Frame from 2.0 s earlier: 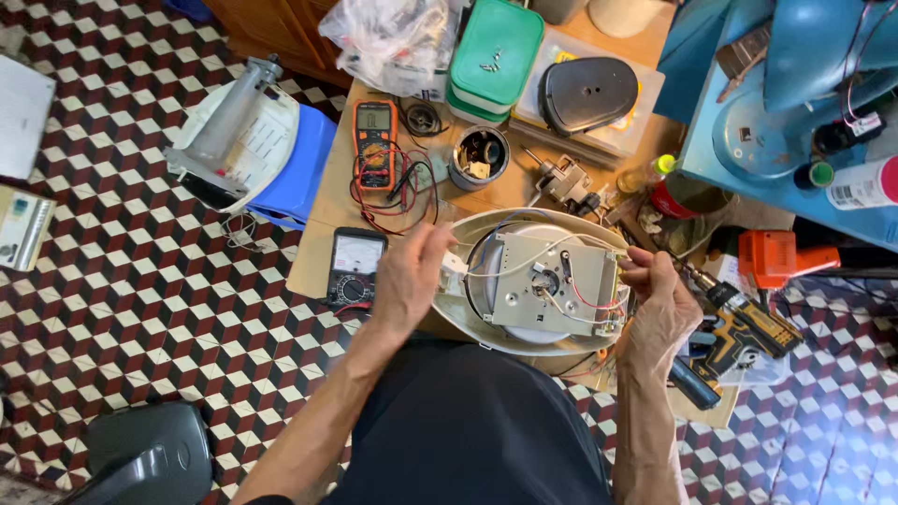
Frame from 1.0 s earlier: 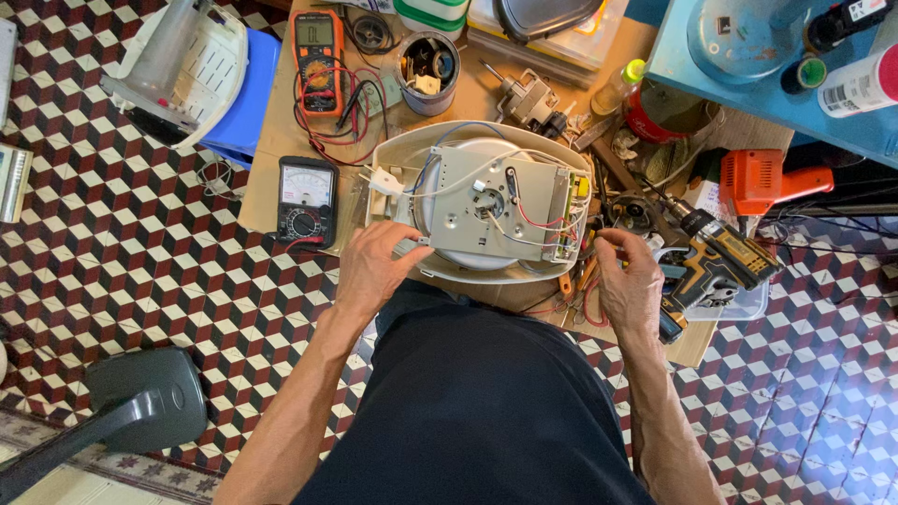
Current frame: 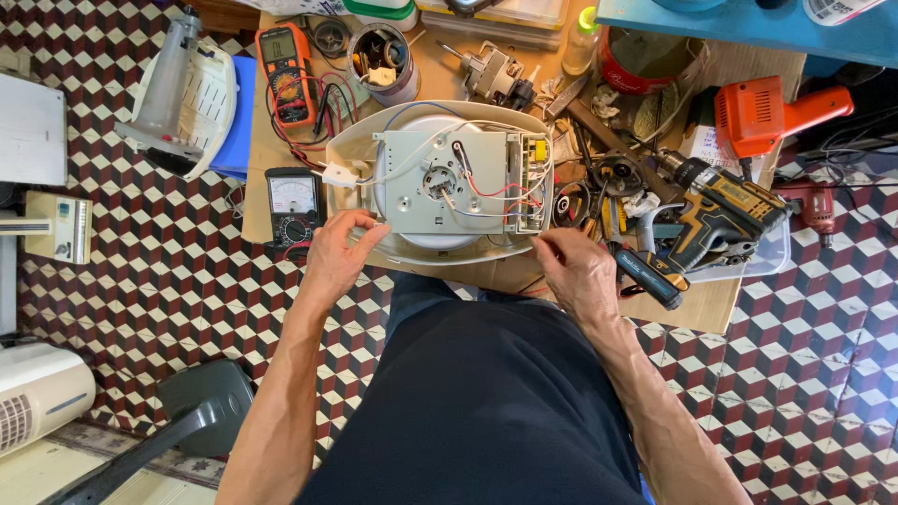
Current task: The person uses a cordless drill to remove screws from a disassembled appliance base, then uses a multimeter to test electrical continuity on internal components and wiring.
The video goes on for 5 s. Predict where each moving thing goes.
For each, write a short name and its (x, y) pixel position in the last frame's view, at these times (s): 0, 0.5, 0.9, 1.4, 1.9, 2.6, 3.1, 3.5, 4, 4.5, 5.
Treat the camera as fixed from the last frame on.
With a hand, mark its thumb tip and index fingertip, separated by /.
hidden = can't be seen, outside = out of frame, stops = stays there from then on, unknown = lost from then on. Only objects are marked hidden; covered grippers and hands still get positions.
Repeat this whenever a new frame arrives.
right hand: (534, 245)/(540, 236) (474, 265)/(493, 228) (462, 266)/(483, 246) (458, 260)/(482, 218) (472, 270)/(505, 228) (492, 265)/(506, 235) (535, 221)/(532, 215) (529, 200)/(527, 211) (539, 209)/(534, 195) (540, 204)/(534, 193) (546, 194)/(531, 191)

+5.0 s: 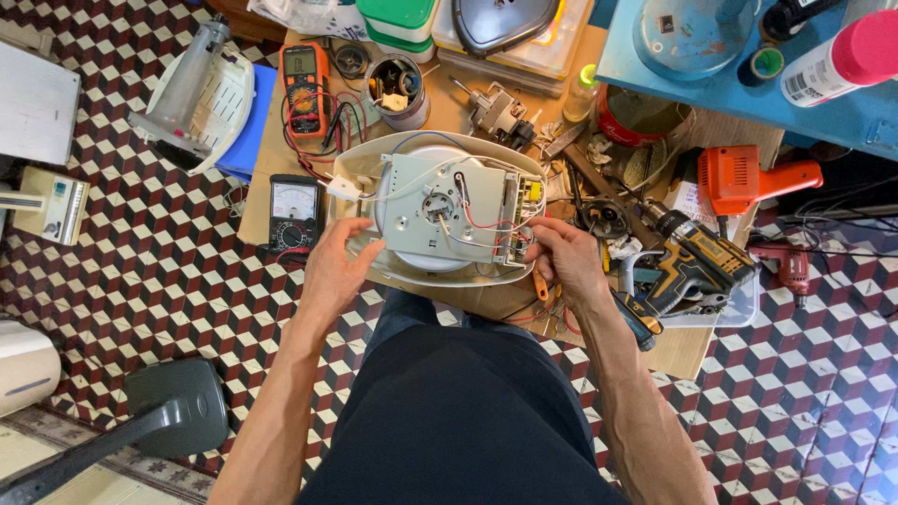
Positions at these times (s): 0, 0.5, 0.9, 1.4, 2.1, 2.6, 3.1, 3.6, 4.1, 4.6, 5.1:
red multimeter probe: (331, 126) (331, 126) (331, 126) (331, 126) (321, 132) (302, 106) (390, 281) (475, 301) (565, 271) (551, 260) (544, 236)
black multimeter probe: (333, 130) (333, 130) (333, 130) (333, 130) (325, 132) (294, 72) (377, 258) (462, 270) (546, 203) (537, 189) (526, 177)
left hand: (380, 241)/(364, 222) (515, 231)/(509, 219) (453, 198)/(448, 193) (310, 192)/(310, 187) (334, 132)/(325, 135) (288, 121)/(302, 91) (370, 263)/(411, 266) (460, 285)/(493, 273) (546, 175)/(548, 188) (542, 201)/(550, 193) (527, 160)/(525, 167)
right hand: (542, 228)/(529, 222) (549, 226)/(534, 230) (536, 210)/(530, 231) (447, 186)/(443, 197) (365, 204)/(363, 209) (335, 155)/(353, 121) (402, 278)/(429, 231) (459, 296)/(499, 273) (556, 278)/(562, 267) (542, 262)/(548, 252) (533, 244)/(547, 238)

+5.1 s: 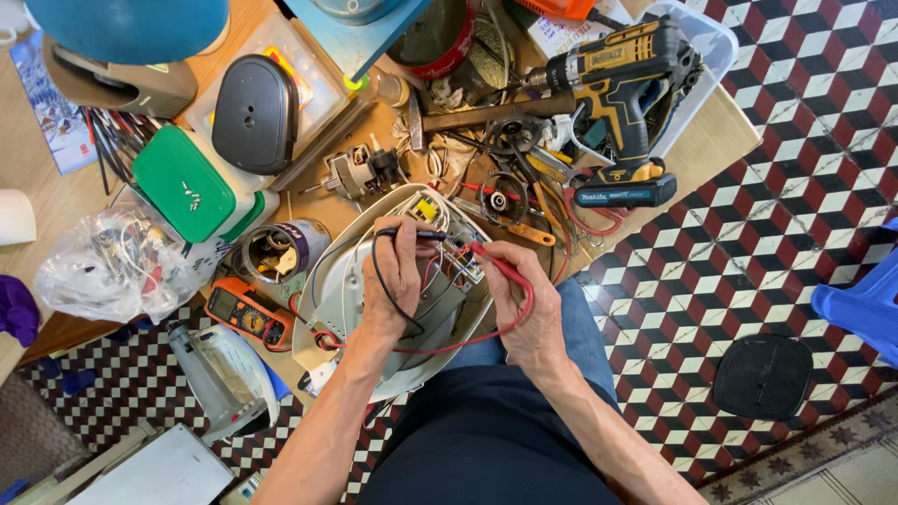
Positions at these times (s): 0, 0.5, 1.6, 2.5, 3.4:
red multimeter probe: (485, 254) (452, 287) (462, 297) (458, 291) (486, 263)
black multimeter probe: (425, 234) (408, 238) (407, 230) (323, 256) (421, 262)
left hand: (408, 229)/(417, 228) (382, 224)/(400, 227) (399, 219)/(406, 215) (277, 251)/(301, 241) (430, 271)/(426, 252)
right hand: (488, 268)/(490, 250) (456, 301)/(456, 284) (456, 303)/(459, 291) (457, 307)/(455, 290) (486, 270)/(487, 258)

